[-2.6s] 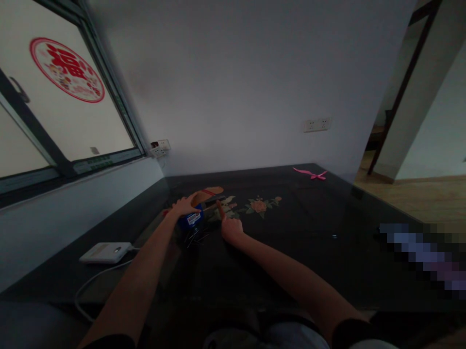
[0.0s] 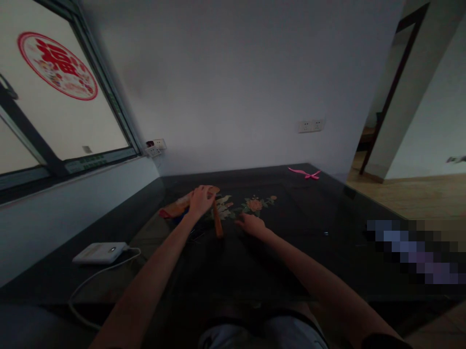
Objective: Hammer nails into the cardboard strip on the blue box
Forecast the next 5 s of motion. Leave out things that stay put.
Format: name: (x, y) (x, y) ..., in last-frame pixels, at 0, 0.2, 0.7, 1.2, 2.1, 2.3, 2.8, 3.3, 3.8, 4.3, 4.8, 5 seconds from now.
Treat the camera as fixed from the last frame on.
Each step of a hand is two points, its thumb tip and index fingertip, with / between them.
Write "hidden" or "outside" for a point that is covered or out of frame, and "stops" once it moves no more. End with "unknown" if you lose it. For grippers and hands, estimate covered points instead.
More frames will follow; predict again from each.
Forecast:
left hand: (217, 194)/(214, 189) (248, 212)/(250, 216) (256, 228)/(257, 231) stops
right hand: (236, 222)/(240, 217) (256, 220)/(255, 217) (259, 225)/(256, 226) stops

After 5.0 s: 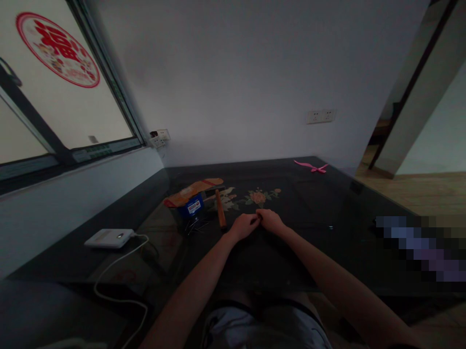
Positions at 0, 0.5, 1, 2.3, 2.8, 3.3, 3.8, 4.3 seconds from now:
left hand: (259, 220)/(259, 225) (259, 221)/(260, 224) (259, 221)/(260, 224) (259, 220)/(260, 224) (235, 190)/(237, 194) (198, 200)/(188, 187) (198, 202)/(187, 189) (198, 204)/(187, 188)
right hand: (261, 219)/(258, 220) (261, 219)/(258, 220) (262, 219)/(257, 220) (261, 219)/(258, 220) (258, 220)/(259, 221) (258, 220)/(259, 222) (226, 213)/(227, 208) (220, 207)/(222, 203)

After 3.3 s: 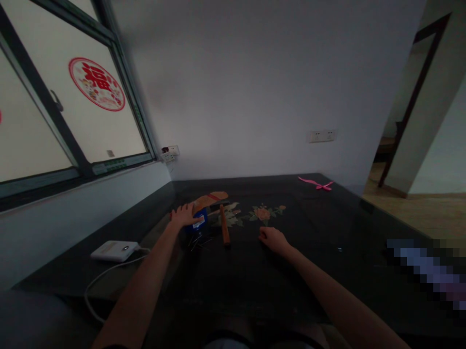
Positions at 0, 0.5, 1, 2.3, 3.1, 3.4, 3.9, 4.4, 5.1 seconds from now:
wooden-handled hammer: (224, 224) (224, 224) (217, 213) (307, 233) (313, 238) (314, 243) (310, 246) (301, 248) (303, 246)
blue box: (197, 222) (197, 222) (197, 222) (211, 216) (251, 236) (252, 239) stops
brown cardboard strip: (201, 203) (201, 203) (201, 203) (215, 199) (266, 215) (267, 219) (260, 219) stops
small metal nail: hidden hidden hidden hidden hidden hidden hidden (192, 240) (196, 219)
left hand: (203, 215)/(193, 201) (203, 217)/(193, 203) (203, 219)/(193, 202) (214, 215)/(208, 199) (254, 240)/(250, 213) (254, 244)/(253, 215) (202, 210)/(202, 207) (193, 237)/(190, 239) (197, 221)/(198, 218)
right hand: (262, 238)/(263, 239) (229, 229)/(231, 224) (224, 222)/(226, 218) (304, 238)/(297, 228) (304, 238)/(298, 229) (305, 241)/(300, 233) (303, 245)/(303, 238) (300, 245)/(301, 238) (299, 245)/(301, 238)

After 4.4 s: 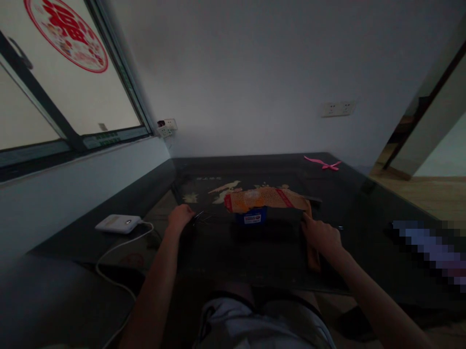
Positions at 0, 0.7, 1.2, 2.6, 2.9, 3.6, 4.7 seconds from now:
wooden-handled hammer: (310, 228) (309, 227) (310, 228) (328, 219) (329, 218) (303, 181) (266, 196)
small metal nail: (194, 215) (197, 195) (236, 183) (238, 190) stops
left hand: (194, 213)/(192, 214) (198, 198)/(199, 195) (236, 183)/(235, 180) (237, 190)/(238, 189) stops
right hand: (303, 223)/(304, 216) (301, 223)/(303, 216) (297, 223)/(303, 218) (332, 227)/(330, 215) (333, 228)/(326, 216) (302, 195)/(293, 184) (266, 214)/(255, 199)

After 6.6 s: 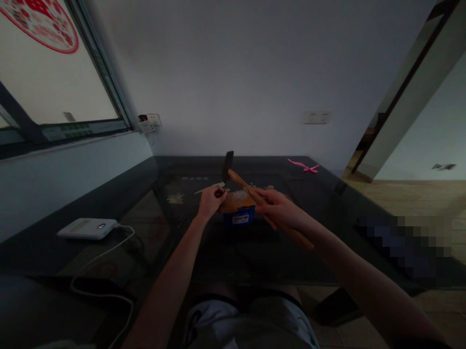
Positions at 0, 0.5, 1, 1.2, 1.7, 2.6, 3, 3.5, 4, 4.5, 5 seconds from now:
wooden-handled hammer: (253, 194) (252, 194) (252, 199) (254, 201) (279, 190) (281, 194) stops
small metal nail: hidden hidden hidden hidden hidden hidden hidden hidden (185, 213) (181, 209) (183, 199)
left hand: (226, 193)/(225, 195) (226, 194)/(225, 196) (226, 194)/(225, 196) (226, 194)/(225, 195) (226, 193)/(227, 192) (187, 214)/(186, 214) (188, 212)/(187, 214) (184, 215)/(184, 215) (185, 213)/(182, 215) (181, 211)/(180, 211) (185, 200)/(182, 198)
right hand: (255, 211)/(243, 196) (255, 212)/(243, 194) (253, 216)/(242, 202) (254, 216)/(242, 202) (275, 204)/(271, 189) stops

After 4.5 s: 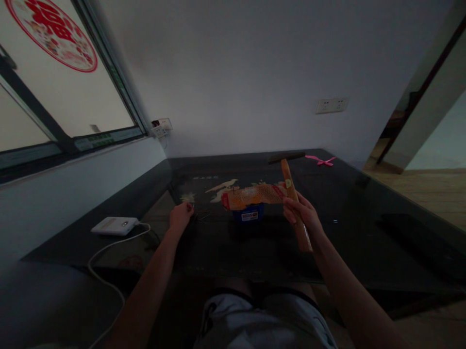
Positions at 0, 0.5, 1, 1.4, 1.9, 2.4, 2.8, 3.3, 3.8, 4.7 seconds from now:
wooden-handled hammer: (291, 190) (291, 190) (290, 191) (288, 192) (284, 193) (284, 193) (279, 194) (270, 190) (268, 190) (267, 195)
small metal nail: (193, 207) (194, 197) (203, 189) (235, 180) (237, 187) stops
left hand: (193, 209)/(192, 209) (195, 199)/(193, 196) (203, 187)/(202, 187) (235, 181)/(233, 181) (237, 187)/(236, 187) (237, 188)/(237, 187) stops
right hand: (286, 199)/(283, 189) (287, 199)/(283, 187) (284, 199)/(282, 191) (283, 200)/(281, 192) (280, 202)/(277, 192) (279, 203)/(277, 193) (275, 204)/(272, 194) (269, 204)/(260, 192) (268, 205)/(257, 192) (266, 208)/(257, 198)

